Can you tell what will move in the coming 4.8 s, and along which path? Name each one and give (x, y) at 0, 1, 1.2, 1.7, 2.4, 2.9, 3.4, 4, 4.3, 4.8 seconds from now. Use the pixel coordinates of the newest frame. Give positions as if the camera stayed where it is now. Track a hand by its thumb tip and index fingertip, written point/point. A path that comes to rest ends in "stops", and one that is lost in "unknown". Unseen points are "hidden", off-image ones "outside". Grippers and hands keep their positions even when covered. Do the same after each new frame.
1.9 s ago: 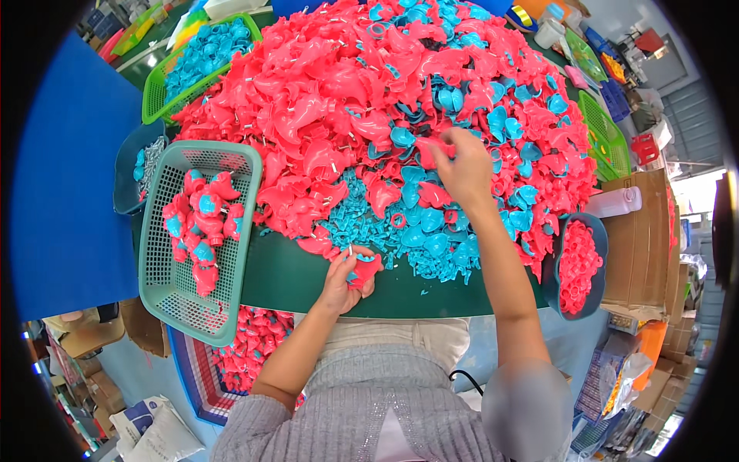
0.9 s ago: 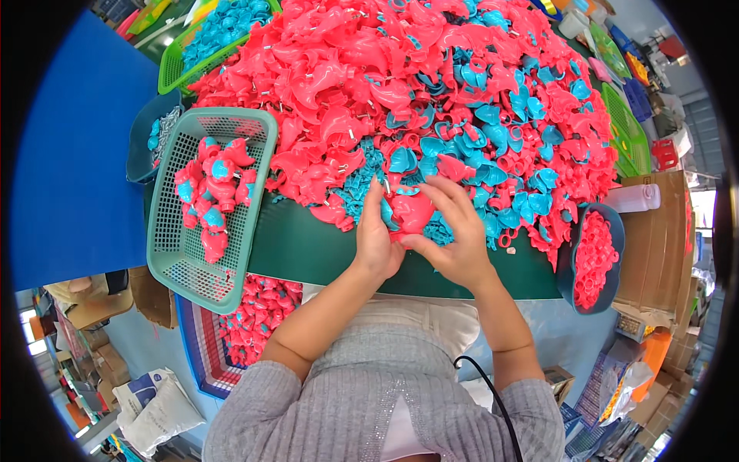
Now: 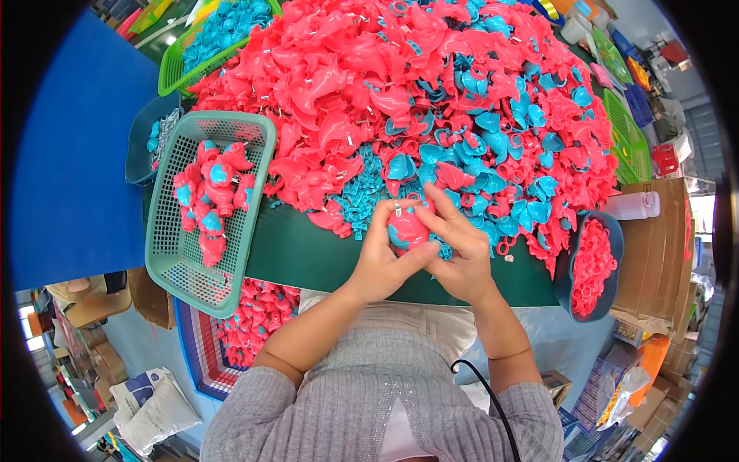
pink toy shell with blue inserts: (403, 229) (347, 217) (347, 199) (356, 183) (365, 204) (298, 223) (231, 243) stops
pink toy shell half: (411, 228) (351, 217) (350, 199) (358, 182) (368, 203) (300, 222) (231, 243) stops
small pink plastic ring: hidden hidden hidden (401, 189) (381, 224) hidden hidden hidden hidden hidden
pink toy shell half: (454, 177) (454, 177) (454, 177) (454, 177) (454, 177) (443, 175) (450, 175) (374, 223) (362, 233) (367, 239)
left hand: (416, 227)/(410, 203) (328, 204)/(344, 196) (324, 185)/(347, 178) (331, 171)/(360, 166) (346, 198)/(367, 189) (275, 193)/(306, 176) (404, 209)/(406, 190) (368, 218)/(371, 202) (353, 232)/(356, 211) (368, 241)/(365, 226)
right hand: (407, 255)/(417, 206) (412, 154)/(417, 148) (415, 154)/(418, 146) (400, 202)/(405, 191) (382, 233)/(390, 210) (445, 177)/(451, 165) (457, 173)/(458, 163) (416, 212)/(415, 204) (410, 212)/(408, 206) (398, 214)/(401, 203)

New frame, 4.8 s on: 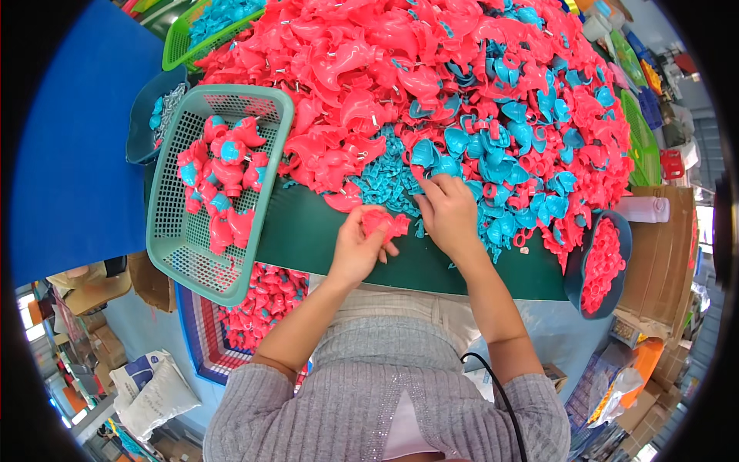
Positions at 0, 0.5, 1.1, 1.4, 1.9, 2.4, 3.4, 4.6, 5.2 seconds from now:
pink toy shell half: (385, 224) (465, 178) (471, 175) (471, 175) (471, 175) (471, 175) (471, 175) (471, 175) (428, 223)
pink toy shell with metal pin: (343, 200) (347, 200) (345, 231) (366, 232) (417, 233) (424, 235) (422, 217) (415, 222) (412, 211)
small blue plastic insert: hidden hidden hidden (391, 211) (427, 217) (430, 222) (426, 202) (414, 206) (419, 197)
blue plastic wing piece: hidden hidden hidden hidden hidden hidden (419, 224) (398, 228) (398, 219)
left hand: (386, 226)/(383, 210) (367, 216)/(341, 192) (345, 228)/(337, 208) (364, 226)/(366, 211) (422, 225)/(423, 212) (424, 233)/(427, 219) (399, 193)/(430, 194) (382, 199)/(420, 198) (375, 178)/(421, 188)
right hand: (418, 199)/(422, 188) (465, 177)/(470, 163) (386, 216)/(384, 208) (399, 212)/(398, 207) (436, 226)/(438, 217) (438, 233)/(440, 225) (428, 240)/(427, 233) (430, 227)/(437, 213) (451, 211)/(446, 193)

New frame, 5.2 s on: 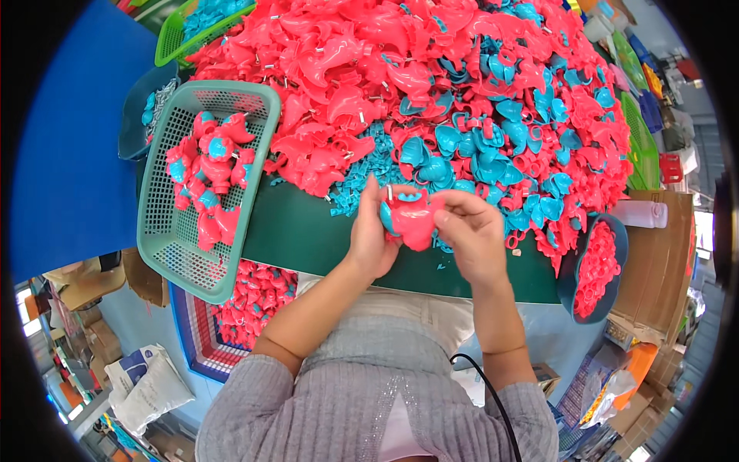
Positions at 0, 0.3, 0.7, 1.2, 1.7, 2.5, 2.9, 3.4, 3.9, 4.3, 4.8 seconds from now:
pink toy shell half: (417, 224) (412, 224) (412, 230) (412, 225) (411, 225) (394, 226) (368, 181) (394, 174) (382, 187) (382, 191) (255, 177)
pink toy shell with metal pin: (401, 210) (404, 222) (405, 229) (404, 225) (404, 225) (388, 225) (365, 183) (391, 177) (379, 189) (379, 193) (256, 178)
small blue plastic insert: (409, 196) (410, 206) (412, 210) (412, 204) (413, 205) (391, 212) hidden hidden hidden hidden hidden
blue plastic wing piece: (387, 218) (389, 221) (391, 226) (395, 232) (395, 231) (373, 230) (377, 214) (383, 192) hidden hidden hidden
small pink plastic ring: hidden hidden hidden hidden hidden hidden hidden (414, 198) (403, 220) (399, 221) hidden
left hand: (364, 176)/(411, 187) (369, 184)/(416, 193) (372, 183)/(420, 195) (370, 184)/(426, 195) (366, 189)/(423, 193) (394, 229)/(392, 205) (344, 175)/(367, 172) (354, 164)/(392, 162) (349, 188)/(376, 174) (358, 196)/(376, 182) (212, 166)/(245, 136)
right hand: (441, 212)/(436, 193) (418, 236)/(435, 188) (408, 260)/(416, 200) (403, 255)/(418, 204) (405, 255)/(423, 204) (413, 199)/(402, 195) (435, 136)/(435, 130) (422, 201)/(417, 181) (399, 230)/(410, 205) (393, 233)/(409, 211) (364, 147)/(371, 136)

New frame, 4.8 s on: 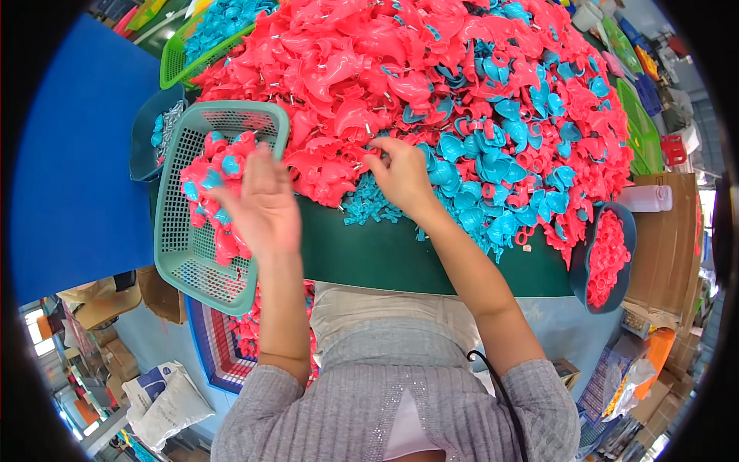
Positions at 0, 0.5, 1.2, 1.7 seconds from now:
pink toy shell half: (271, 193) (187, 193) stops
pink toy shell with metal pin: (270, 194) (187, 193) stops
pink toy shell with metal pin: (372, 156) (410, 158) (368, 217) (395, 220)
left hand: (227, 185)/(256, 155) (372, 194)/(360, 176) (366, 215)/(367, 204) (391, 215)/(394, 206)
right hand: (370, 158)/(376, 147) (428, 165)/(431, 160) (395, 186)/(396, 180) (410, 207)/(409, 197)

